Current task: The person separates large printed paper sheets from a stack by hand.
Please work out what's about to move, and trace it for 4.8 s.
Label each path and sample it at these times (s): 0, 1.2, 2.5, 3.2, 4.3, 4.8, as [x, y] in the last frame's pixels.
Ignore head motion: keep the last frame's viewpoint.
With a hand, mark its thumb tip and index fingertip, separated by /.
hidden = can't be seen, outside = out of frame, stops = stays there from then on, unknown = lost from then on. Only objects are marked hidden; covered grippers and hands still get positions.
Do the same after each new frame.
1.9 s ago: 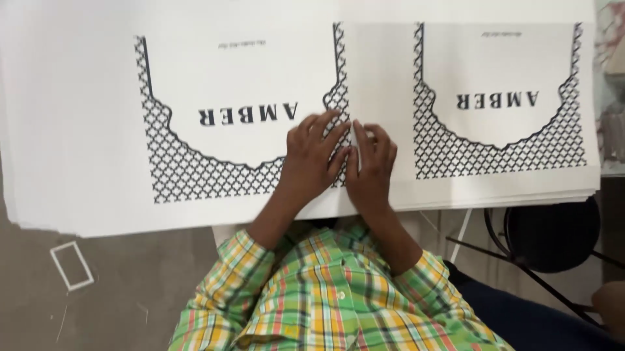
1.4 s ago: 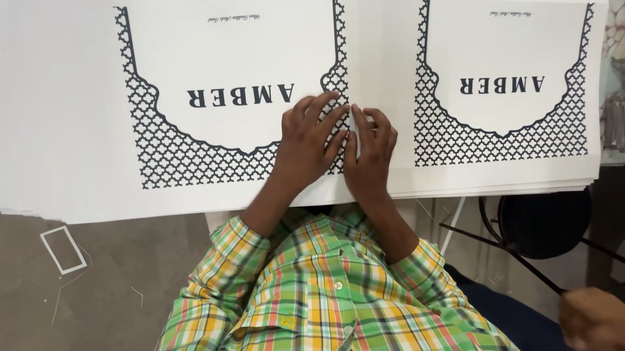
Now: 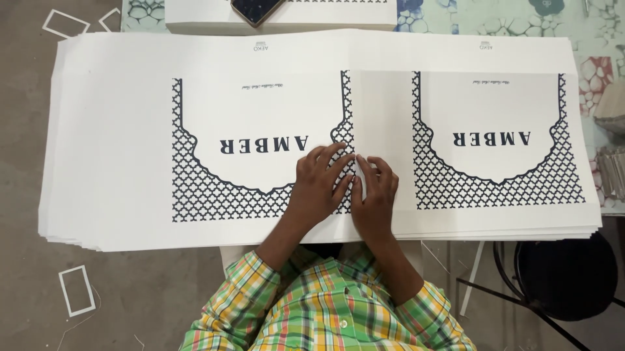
left hand: [349, 179]/[351, 155] [340, 175]/[340, 154] [335, 174]/[339, 156] [336, 160]/[338, 144] [332, 163]/[333, 148] [331, 160]/[332, 146]
right hand: [356, 181]/[357, 159] [351, 179]/[352, 158] [342, 184]/[345, 158] [344, 171]/[344, 149] [342, 170]/[341, 154] [340, 169]/[340, 154]

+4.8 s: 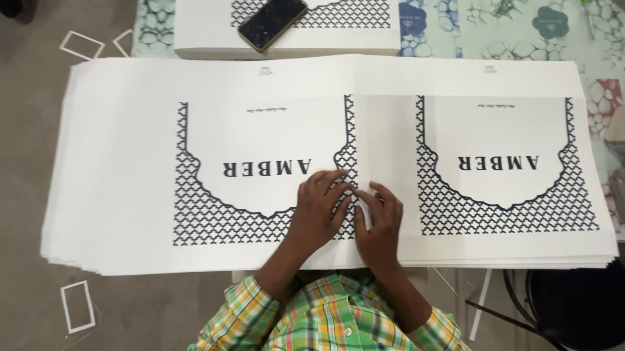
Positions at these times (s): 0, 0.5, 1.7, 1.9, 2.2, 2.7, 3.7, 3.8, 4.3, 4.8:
left hand: [348, 201]/[350, 186] [349, 199]/[352, 183] [341, 196]/[347, 175] stops
right hand: [358, 210]/[357, 194] [357, 210]/[357, 192] [352, 204]/[360, 174] stops

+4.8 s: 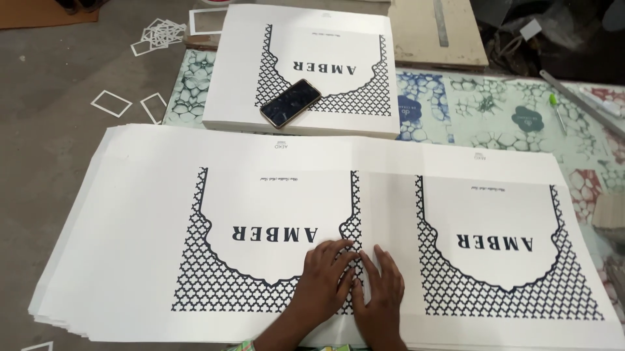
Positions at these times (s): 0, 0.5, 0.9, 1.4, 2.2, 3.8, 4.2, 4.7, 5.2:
right hand: [357, 282]/[363, 253] [358, 280]/[364, 252] [358, 277]/[364, 250] [356, 276]/[363, 250] [355, 271]/[362, 247] [356, 274]/[362, 249] [352, 277]/[365, 249] [357, 279]/[362, 256] [361, 271]/[364, 266]

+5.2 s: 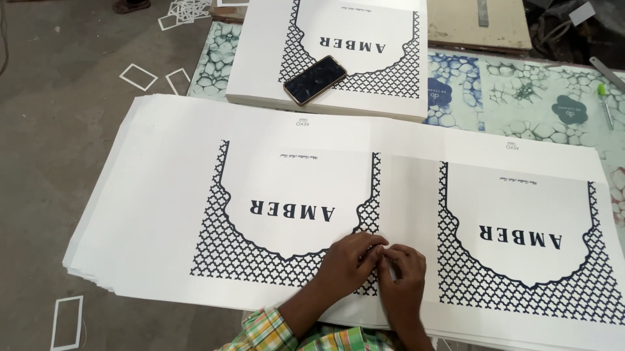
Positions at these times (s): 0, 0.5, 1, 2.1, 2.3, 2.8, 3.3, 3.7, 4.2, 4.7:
left hand: [380, 250]/[382, 243] [378, 246]/[383, 239] [379, 246]/[383, 240] [380, 244]/[385, 234] [381, 244]/[385, 235] [382, 247]/[388, 236] [382, 249]/[387, 239] [382, 247]/[385, 241] [380, 249]/[384, 242] [341, 221]/[342, 203]
right hand: [379, 259]/[382, 254] [385, 254]/[387, 253] [386, 254]/[386, 249] [382, 257]/[386, 249] [378, 260]/[385, 251] [381, 262]/[386, 252] [382, 261]/[386, 254] [382, 262]/[388, 257] [393, 259]/[396, 252] [382, 271]/[383, 256]

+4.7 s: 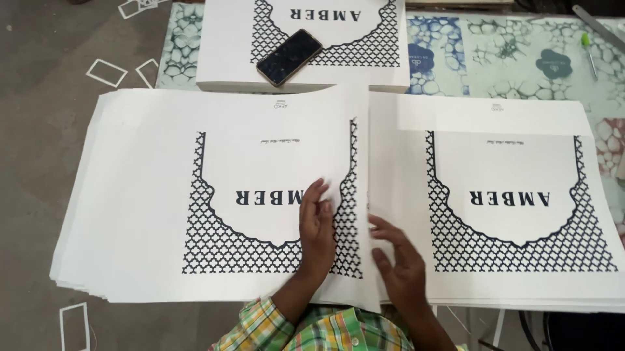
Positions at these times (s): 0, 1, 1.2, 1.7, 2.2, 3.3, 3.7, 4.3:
white paper sheet with AMBER print: [250, 192] outside outside [501, 11] [542, 114] [499, 219] [494, 219] [493, 220]
left hand: [328, 203]/[328, 185] [375, 228]/[370, 200] [377, 226]/[374, 199] [378, 226]/[374, 202] [378, 225]/[374, 199] [378, 179]/[377, 153] [375, 177]/[376, 158] [375, 178]/[375, 160]
right hand: [373, 249]/[372, 235] outside [345, 9]/outside [531, 31]/[525, 19] [523, 206]/[536, 191] [479, 314]/[485, 298] [479, 317]/[483, 304] [477, 317]/[477, 303]

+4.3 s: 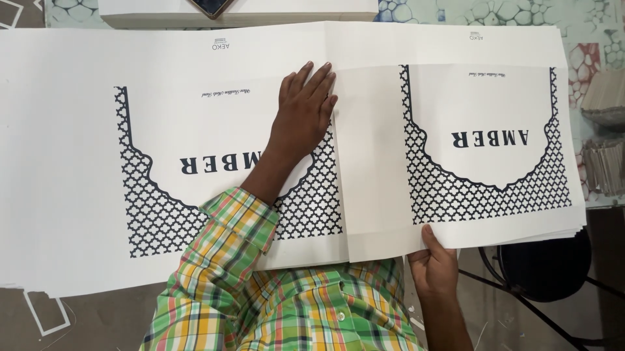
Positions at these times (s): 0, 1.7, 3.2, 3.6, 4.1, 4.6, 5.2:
right hand: [428, 230]/[429, 217] [364, 246]/[365, 231] [367, 237]/[356, 229] [370, 233]/[354, 227] [367, 233]/[353, 225] [362, 234]/[355, 227] [348, 240]/[354, 213]

